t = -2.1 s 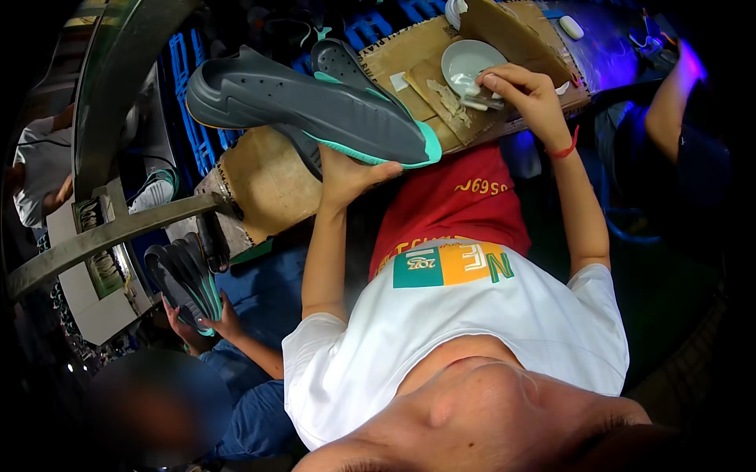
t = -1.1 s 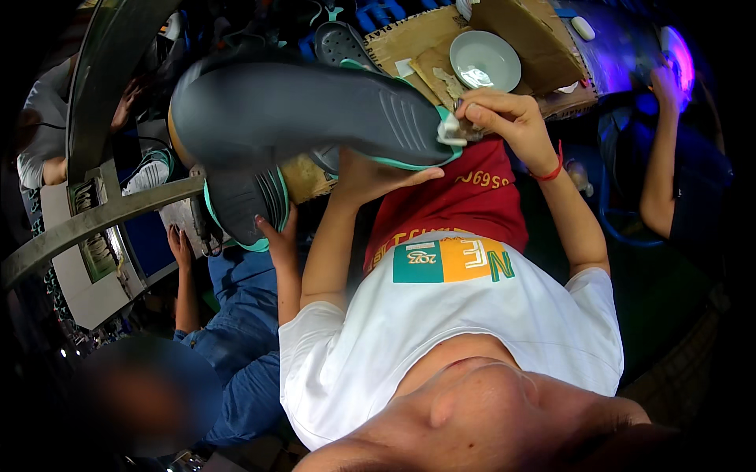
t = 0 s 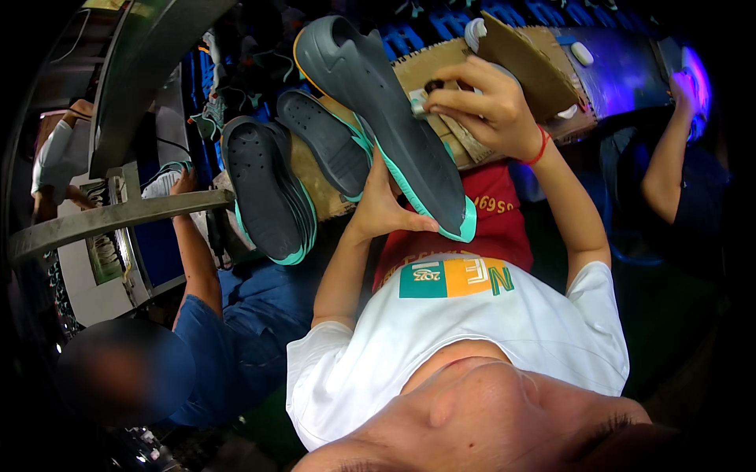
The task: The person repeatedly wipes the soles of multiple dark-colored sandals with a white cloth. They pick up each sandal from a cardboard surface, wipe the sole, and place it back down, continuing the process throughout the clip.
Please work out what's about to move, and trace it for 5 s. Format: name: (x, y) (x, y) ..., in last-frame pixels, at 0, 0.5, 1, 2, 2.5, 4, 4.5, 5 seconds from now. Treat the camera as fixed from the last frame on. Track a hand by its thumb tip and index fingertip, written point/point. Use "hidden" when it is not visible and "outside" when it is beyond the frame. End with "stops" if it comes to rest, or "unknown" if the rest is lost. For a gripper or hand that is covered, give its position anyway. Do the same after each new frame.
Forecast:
small white cloth swab on a clip: (421, 103) (523, 105) (512, 132) (486, 111) (478, 91) (463, 161) (440, 114) (424, 93)
dark gray sandal sole with teal trim: (387, 122) (118, 11) outside hidden hidden hidden hidden hidden
dark gray sandal sole with teal trim: (327, 142) (327, 142) (327, 142) (327, 142) (324, 166) (340, 177) (370, 112) (388, 113)
left hand: (439, 231)/(403, 124) outside outside/(117, 3) (347, 168)/(315, 144) (311, 187)/(336, 163) (447, 199)/(428, 129) (446, 216)/(401, 122) (447, 229)/(412, 123)
right hand: (444, 110)/(437, 99) (543, 103)/(536, 99) (534, 128)/(527, 126) (499, 109)/(495, 102) (480, 96)/(478, 89) (480, 157)/(472, 151) (464, 125)/(457, 113) (448, 100)/(440, 89)

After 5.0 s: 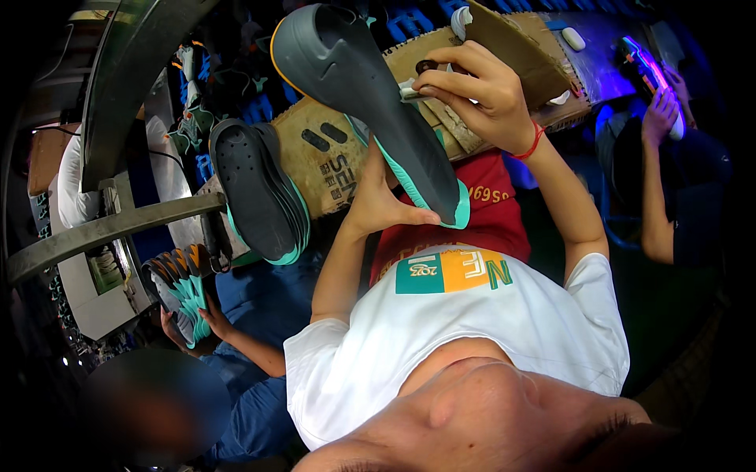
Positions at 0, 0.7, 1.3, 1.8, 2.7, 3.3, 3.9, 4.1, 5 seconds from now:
small white cloth swab on a clip: (410, 87) (511, 90) (487, 116) (490, 124) (464, 79) (468, 88) (459, 126) (455, 124) (441, 166)
dark gray sandal sole with teal trim: (372, 112) (73, 46) (110, 17) outside hidden hidden hidden hidden hidden
dark gray sandal sole with teal trim: (373, 109) (373, 109) (373, 109) (373, 109) (373, 109) (389, 113) (352, 115) (347, 119) (379, 198)
left hand: (440, 223)/(400, 118) outside (120, 22)/(67, 67) outside/(92, 26) (381, 153)/(345, 132) (389, 157)/(407, 122) (428, 177)/(413, 131) (429, 184)/(405, 118) (413, 157)/(375, 115)
right hand: (435, 93)/(426, 83) (532, 90)/(525, 85) (511, 113)/(504, 110) (510, 120)/(504, 118) (467, 83)/(466, 78) (471, 85)/(469, 80) (475, 130)/(469, 120) (475, 133)/(468, 124) (459, 160)/(452, 156)

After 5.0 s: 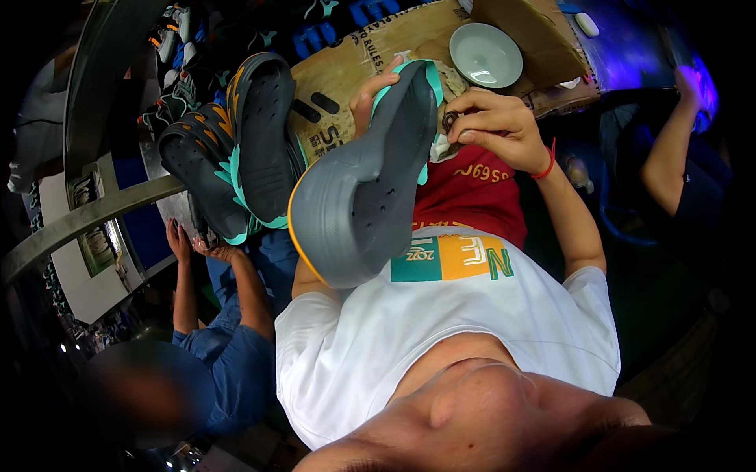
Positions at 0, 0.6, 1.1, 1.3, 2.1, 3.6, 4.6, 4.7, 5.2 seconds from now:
small white cloth swab on a clip: (441, 144) (440, 145) (507, 97) (516, 106) (500, 118) (445, 135) (456, 133) (456, 133) (447, 133)
dark gray sandal sole with teal trim: (372, 177) (383, 147) hidden hidden hidden hidden hidden hidden hidden
dark gray sandal sole with teal trim: (262, 139) (262, 139) (262, 139) (262, 139) (262, 139) (289, 119) (376, 63) stops
stack of dark gray sandal soles: (267, 145) (267, 145) (267, 145) (267, 145) (267, 145) (297, 123) (375, 69) stops
left hand: (411, 133)/(370, 86) (420, 103)/(383, 57) unknown
right hand: (461, 138)/(453, 133) (469, 138)/(463, 133) (537, 97)/(523, 96) (540, 107)/(529, 105) (519, 116)/(509, 114) (465, 126)/(458, 122) (473, 125)/(466, 123) (474, 124)/(466, 122) (465, 124)/(458, 123)

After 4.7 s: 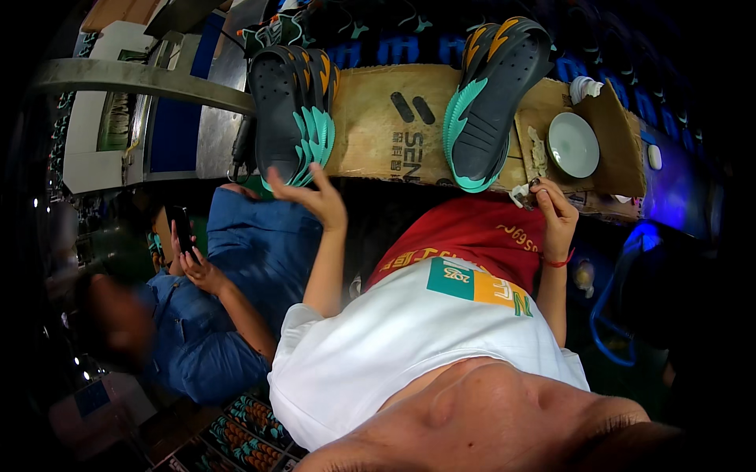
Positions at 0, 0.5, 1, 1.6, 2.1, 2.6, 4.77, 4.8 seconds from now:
small white cloth swab on a clip: (521, 194) (514, 190) (514, 190) (562, 140) (559, 137) (545, 160) (520, 108) (518, 107)
dark gray sandal sole with teal trim: (276, 118) (276, 118) (347, 105) (386, 114) (389, 98) (471, 98) (478, 111) (477, 105)
stack of dark gray sandal soles: (294, 116) (294, 116) (359, 107) (422, 107) stops
left hand: (319, 164)/(276, 168) (275, 169)/(267, 166) (354, 149)/(342, 136) (364, 158)/(364, 144) (388, 174)/(399, 111) (497, 201)/(497, 145) (480, 245)/(484, 127) (481, 242)/(484, 125)
right hand: (539, 194)/(533, 189) (533, 190)/(526, 187) (533, 190)/(526, 186) (567, 141)/(568, 133) (562, 138)/(563, 133) (565, 163)/(558, 156) (536, 126)/(537, 115) (537, 130)/(538, 118)

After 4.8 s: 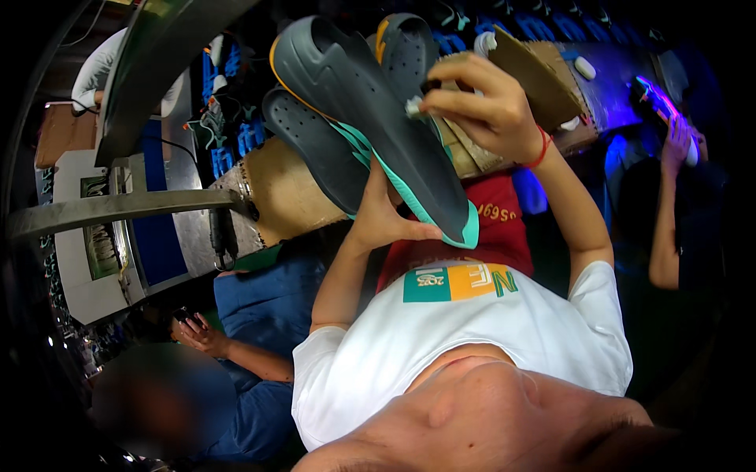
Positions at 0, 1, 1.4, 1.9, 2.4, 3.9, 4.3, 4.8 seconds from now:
small white cloth swab on a clip: (415, 106) (510, 137) (500, 114) (484, 105) (489, 116) (457, 178) (447, 157) (425, 137)
dark gray sandal sole with teal trim: (376, 125) outside hidden hidden hidden hidden hidden hidden
dark gray sandal sole with teal trim: (319, 147) (319, 147) (319, 147) (321, 164) (336, 147) (320, 206) (313, 199) (344, 144)
left hand: (442, 241)/(402, 135) (239, 12)/outside (338, 195)/(310, 177) (298, 194)/(323, 168) (401, 219)/(370, 142) (435, 219)/(417, 145) (435, 218)/(413, 145) (447, 233)/(411, 146)
right hand: (443, 116)/(436, 106) (535, 134)/(528, 132) (512, 115)/(509, 107) (487, 107)/(487, 100) (497, 110)/(495, 104) (472, 167)/(464, 163) (467, 157)/(458, 149) (447, 141)/(440, 131)

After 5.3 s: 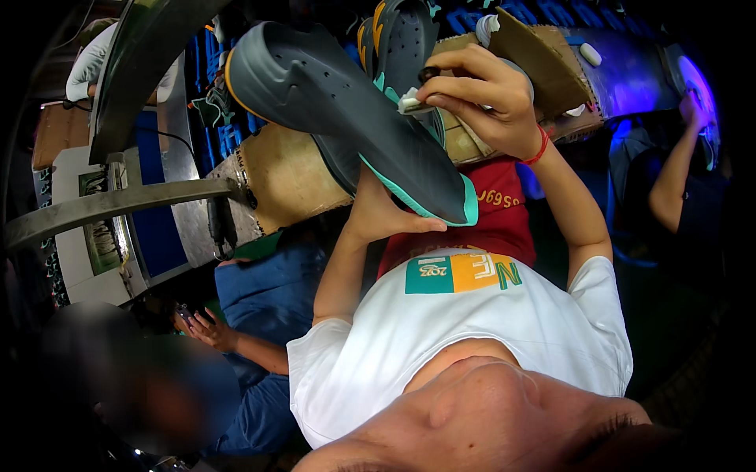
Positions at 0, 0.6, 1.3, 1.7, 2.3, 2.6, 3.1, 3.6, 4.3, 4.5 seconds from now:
small white cloth swab on a clip: (411, 101) (465, 73) (506, 112) (499, 86) (485, 84) (489, 95) (474, 122) (472, 142) (436, 169) (435, 182)
dark gray sandal sole with teal trim: (352, 120) (273, 110) outside outside outside outside outside outside hidden hidden
dark gray sandal sole with teal trim: (404, 47) (404, 47) (404, 47) (404, 47) (407, 89) (375, 95) (368, 100) (347, 150) (381, 202) (377, 202)
left hand: (439, 231)/(410, 142) (391, 153)/(326, 65) (379, 126)/(345, 76) (386, 138)/(371, 124) (376, 136)/(406, 100) (420, 159)/(401, 99) (443, 176)/(420, 100) (443, 179)/(435, 109) (377, 147)/(369, 110) (410, 137)/(356, 107)
right hand: (435, 106)/(427, 96) (494, 73)/(488, 65) (527, 110)/(521, 105) (502, 89)/(501, 82) (487, 88)/(485, 80) (494, 90)/(492, 86) (491, 123)/(487, 116) (489, 136)/(482, 131) (460, 158)/(452, 155) (457, 171)/(449, 166)

